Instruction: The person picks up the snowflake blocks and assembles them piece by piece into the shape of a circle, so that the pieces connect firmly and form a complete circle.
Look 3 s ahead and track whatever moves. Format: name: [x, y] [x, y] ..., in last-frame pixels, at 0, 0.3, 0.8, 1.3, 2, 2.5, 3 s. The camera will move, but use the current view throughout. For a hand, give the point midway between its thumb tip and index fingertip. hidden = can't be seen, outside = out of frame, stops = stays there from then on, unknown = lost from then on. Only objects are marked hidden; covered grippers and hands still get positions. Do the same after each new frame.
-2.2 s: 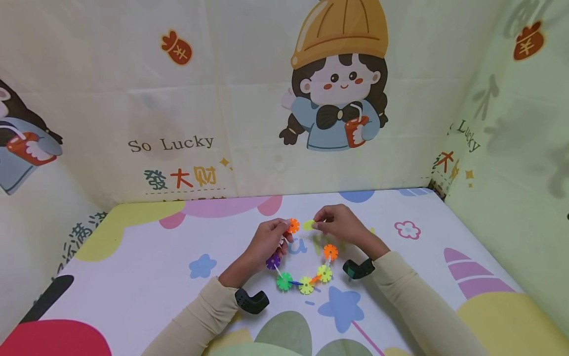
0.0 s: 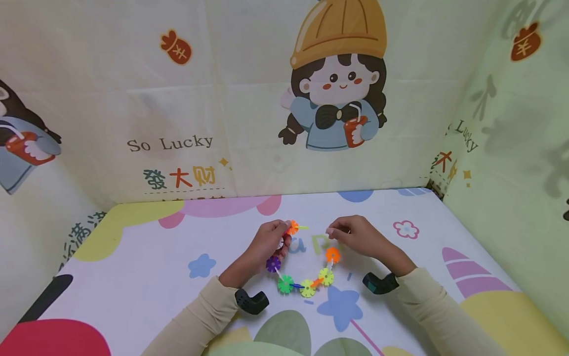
multicolored snowflake block chain: [300, 283] [301, 283] [305, 279] [307, 275] [308, 276] [311, 277] [313, 272]
right hand: [327, 236] [335, 250] [329, 239] [320, 230] [316, 231] [312, 230] [320, 233]

